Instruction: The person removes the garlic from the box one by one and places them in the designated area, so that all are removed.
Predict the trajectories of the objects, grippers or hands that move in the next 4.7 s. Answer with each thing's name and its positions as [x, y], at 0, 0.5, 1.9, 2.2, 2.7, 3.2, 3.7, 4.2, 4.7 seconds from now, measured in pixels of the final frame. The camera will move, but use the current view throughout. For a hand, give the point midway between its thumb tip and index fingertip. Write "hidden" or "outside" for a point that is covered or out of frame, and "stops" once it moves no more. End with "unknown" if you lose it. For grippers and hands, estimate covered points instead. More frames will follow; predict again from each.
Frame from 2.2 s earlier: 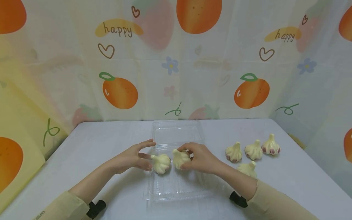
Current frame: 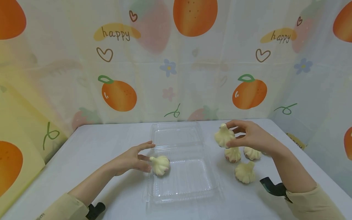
cream garlic bulb: [224, 136] [243, 137] [265, 161] [266, 166] [266, 169] [266, 170] stops
right hand: [221, 135] [238, 137] [262, 158] [262, 162] [262, 166] stops

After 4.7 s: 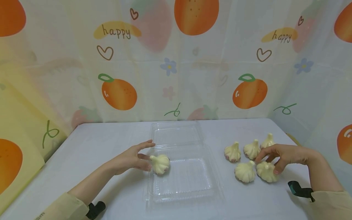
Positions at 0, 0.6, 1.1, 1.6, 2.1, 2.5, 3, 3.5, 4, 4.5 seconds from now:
right hand: [262, 166] [258, 156] [236, 148] [212, 146] [197, 140] [182, 131] [159, 137] [153, 151] [153, 157] [155, 160]

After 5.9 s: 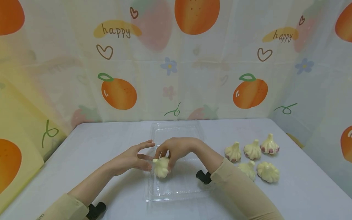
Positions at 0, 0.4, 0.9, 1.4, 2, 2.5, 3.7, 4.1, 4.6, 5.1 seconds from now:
cream garlic bulb: [161, 167] [162, 163] [164, 155] [174, 146] [192, 134] [211, 131] [255, 133] [269, 142] [280, 150] [283, 158]
right hand: [160, 166] [161, 162] [162, 156] [171, 146] [189, 133] [208, 130] [254, 130] [266, 138] [277, 147] [282, 154]

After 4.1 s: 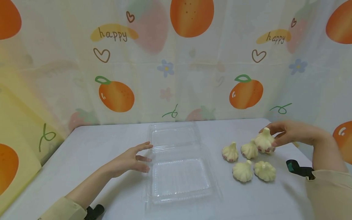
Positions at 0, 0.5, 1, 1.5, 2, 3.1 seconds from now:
cream garlic bulb: [265, 141] [276, 149] [279, 157] [280, 160] stops
right hand: [262, 137] [273, 146] [278, 153] [279, 156] [279, 157] [276, 156]

